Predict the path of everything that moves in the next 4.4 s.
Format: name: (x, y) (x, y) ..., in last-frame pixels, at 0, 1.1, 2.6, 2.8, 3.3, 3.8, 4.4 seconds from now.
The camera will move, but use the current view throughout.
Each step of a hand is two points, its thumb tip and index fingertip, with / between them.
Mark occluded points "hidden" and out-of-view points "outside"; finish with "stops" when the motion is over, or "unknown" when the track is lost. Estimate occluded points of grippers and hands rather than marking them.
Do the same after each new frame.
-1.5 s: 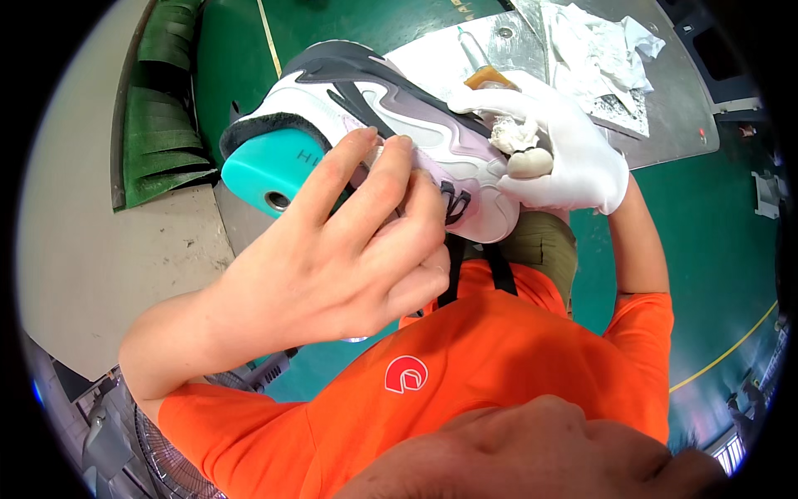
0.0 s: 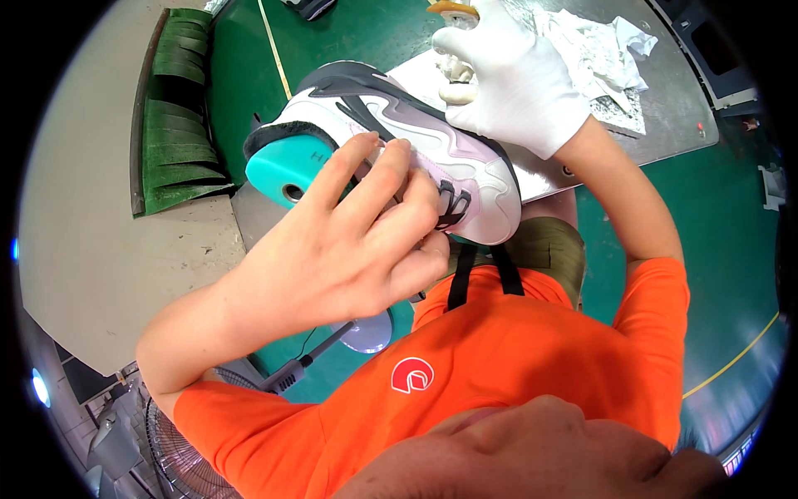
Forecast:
white, lilac and black sneaker: (387, 150) (411, 175) (215, 116) stops
white, lilac and black sneaker: (311, 7) (311, 7) (311, 7) (324, 9) (370, 32) (438, 180) (440, 180)
clear syringe with green tip: (454, 17) (592, 79) (595, 116) (593, 126) (597, 120) (622, 189) (589, 180)
left hand: (392, 236)/(412, 232) (376, 230)/(401, 219) outside outside (345, 88)/(352, 72) (418, 245)/(428, 250) (412, 244)/(425, 251)
right hand: (444, 86)/(460, 53) (559, 126)/(564, 81) (549, 164)/(595, 107) (550, 172)/(594, 117) (564, 168)/(599, 109) (684, 277)/(614, 159) (682, 251)/(577, 164)

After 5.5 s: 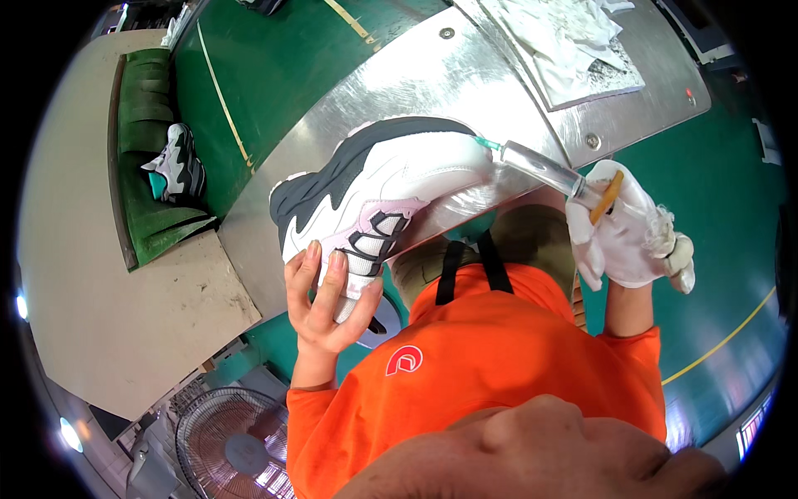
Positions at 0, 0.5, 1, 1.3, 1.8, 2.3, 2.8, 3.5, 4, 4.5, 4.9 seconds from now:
white, lilac and black sneaker: (378, 193) (375, 191) (374, 193) (373, 182) (358, 133) (359, 121) (325, 153) (295, 165) (317, 174) (333, 172) (330, 169)
clear syringe with green tip: (590, 193) (589, 214) (577, 235) (562, 237) (528, 176) (522, 187) (554, 157) (238, 111) (292, 117) (359, 103) (397, 94)
left hand: (367, 269)/(372, 282) (361, 271)/(376, 281) (359, 269)/(380, 278) (353, 268)/(367, 260) (314, 194)/(298, 125) (408, 55)/(422, 39) (418, 72)/(420, 50) (158, 149)/(180, 106) (189, 162)/(215, 141) (200, 161)/(232, 139) (207, 156)/(240, 134)
right hand: (679, 266)/(568, 168) (677, 324)/(574, 187) (647, 383)/(568, 203) (595, 319)/(563, 200) (537, 298)/(513, 168) (533, 302)/(516, 184) (623, 282)/(541, 126) (231, 178)/(240, 93) (310, 130)/(289, 95) (359, 87)/(378, 74) (413, 112)/(396, 69)

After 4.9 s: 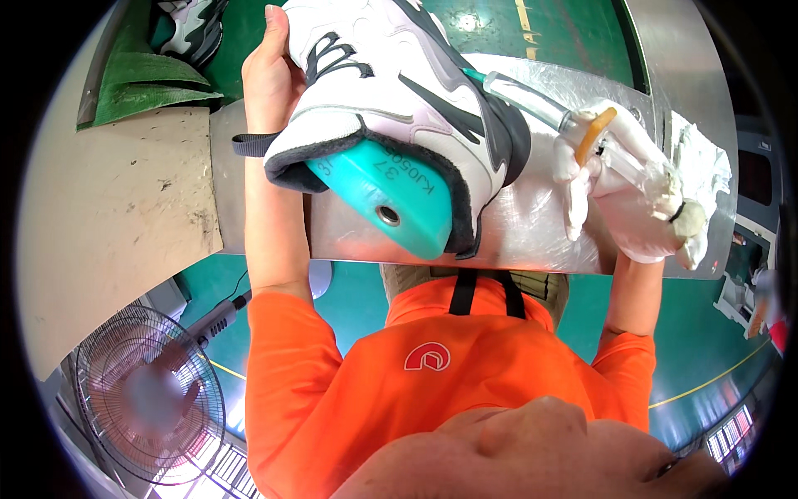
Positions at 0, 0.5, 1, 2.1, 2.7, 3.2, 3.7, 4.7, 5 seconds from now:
white, lilac and black sneaker: (397, 115) outside outside outside stops
white, lilac and black sneaker: outside outside outside (477, 127) (480, 157) (475, 153) (456, 140) (485, 153) (472, 152)
clear syringe with green tip: (581, 131) (663, 173) (665, 200) (656, 229) (660, 257) (670, 285) (655, 300) (659, 209) (611, 162)
left hand: (274, 10)/(329, 11) outside (228, 11)/(201, 17) (438, 213)/(465, 228) (427, 238)/(443, 248) (420, 233)/(443, 249) (412, 216)/(432, 218) (451, 241)/(462, 263) (458, 244)/(464, 259)
right hand: (614, 180)/(575, 98) (609, 221)/(665, 157) (613, 221)/(662, 190) (608, 258)/(665, 216) (614, 303)/(663, 242) (666, 358)/(677, 303) (621, 351)/(657, 288) (705, 344)/(647, 184) (720, 307)/(595, 134)

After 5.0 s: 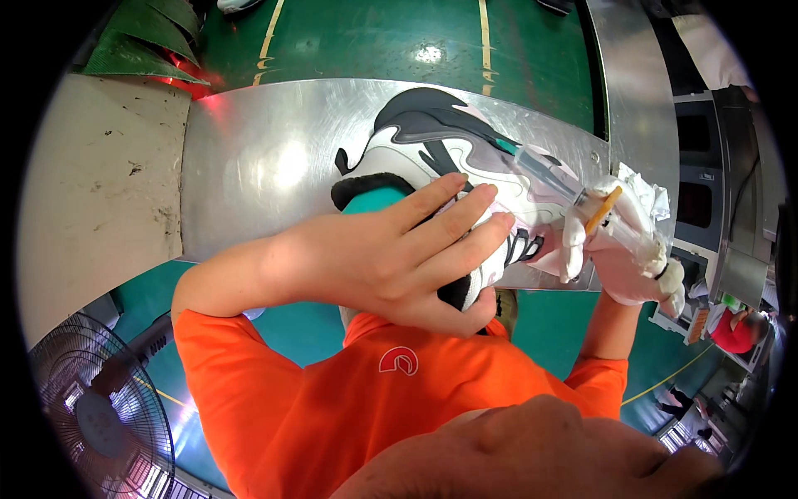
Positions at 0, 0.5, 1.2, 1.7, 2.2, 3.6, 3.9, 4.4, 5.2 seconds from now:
white, lilac and black sneaker: (451, 185) (450, 185) (470, 187) (476, 193) (494, 205) (497, 220) (506, 217) (514, 219) (535, 182)
clear syringe with green tip: (592, 206) (590, 202) (611, 199) (623, 222) (629, 247) (598, 278) (603, 283) (597, 295) (554, 269)
left hand: (461, 271)/(475, 284) (459, 271)/(476, 281) (452, 265)/(469, 275) (458, 263)/(485, 229) (446, 254)/(473, 247) (446, 286)/(485, 284) (448, 284)/(486, 284) (450, 274)/(488, 273) (486, 249)/(518, 137)
right hand: (674, 306)/(581, 183) (674, 303)/(577, 178) (695, 290)/(610, 183) (695, 318)/(610, 205) (684, 329)/(618, 226) (621, 339)/(589, 259) (622, 343)/(593, 264) (596, 358)/(589, 279) (529, 348)/(554, 264)

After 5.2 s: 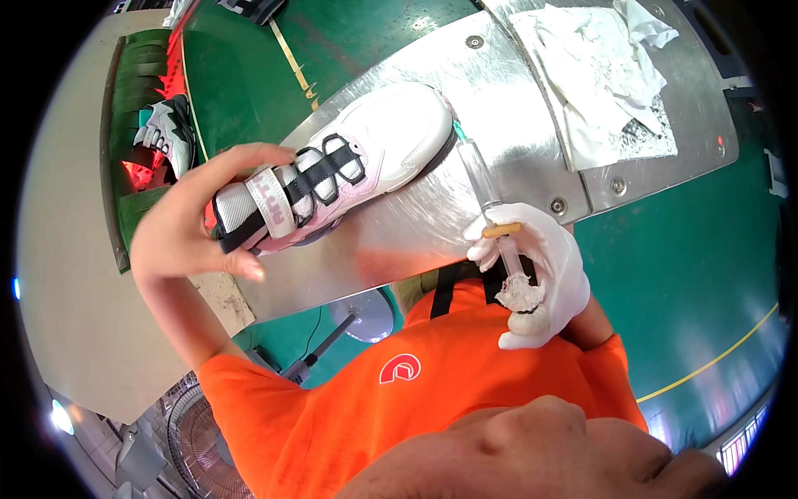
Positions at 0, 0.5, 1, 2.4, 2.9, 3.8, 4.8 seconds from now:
white, lilac and black sneaker: (337, 168) (331, 171) (267, 204) (390, 242) (216, 131) (192, 136) (192, 136)
white, lilac and black sneaker: (253, 9) (253, 9) (253, 9) (253, 9) (253, 9) (253, 9) outside
clear syringe with green tip: (496, 218) (506, 210) (280, 312) outside (559, 68) (509, 102) (565, 97)
left hand: (267, 280)/(285, 158) (428, 120)/(433, 97) (144, 221)/(170, 107) (466, 169)/(245, 40) (125, 167)/(118, 157) (244, 109)/(221, 100) (231, 28)/(194, 22)
right hand: (501, 330)/(485, 214) (518, 326)/(500, 195) (393, 476)/(294, 231) unknown

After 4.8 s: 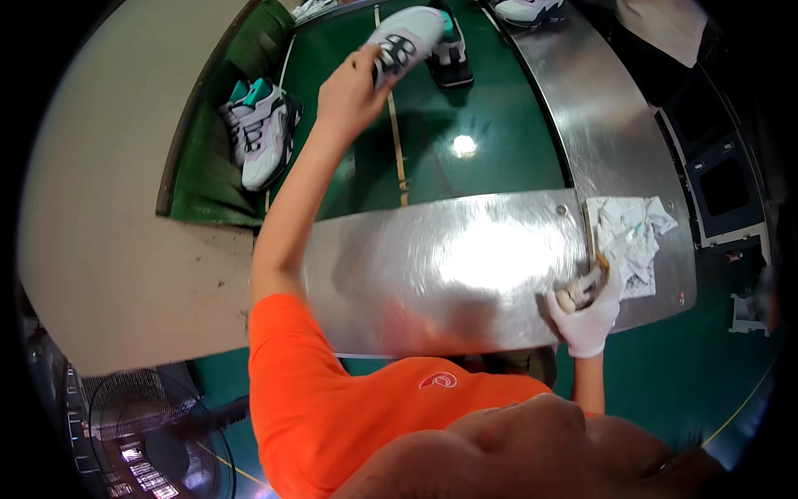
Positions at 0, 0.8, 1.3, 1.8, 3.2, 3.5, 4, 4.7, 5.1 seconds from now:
white, lilac and black sneaker: (401, 44) (448, 306) (429, 300) (410, 293) (414, 285) (416, 286) (419, 290) (438, 292) (451, 290)
clear syringe with green tip: (598, 264) (612, 315) (620, 298) (518, 273) (511, 261) (520, 263) (548, 267) (573, 278) (588, 286)
left hand: (395, 83)/(376, 52) (423, 345)/(426, 354) (426, 344)/(429, 356) (431, 348)/(430, 355) (430, 345)/(431, 350) (429, 340)/(432, 347) (427, 339)/(426, 345) (420, 337)/(426, 337) (413, 336)/(420, 332)
right hand: (550, 293)/(602, 254) (573, 361)/(612, 300) (600, 352)/(623, 285) (595, 337)/(512, 253) (605, 313)/(508, 251) (621, 323)/(519, 248) (639, 320)/(555, 249) (663, 336)/(567, 262) (666, 341)/(580, 270)

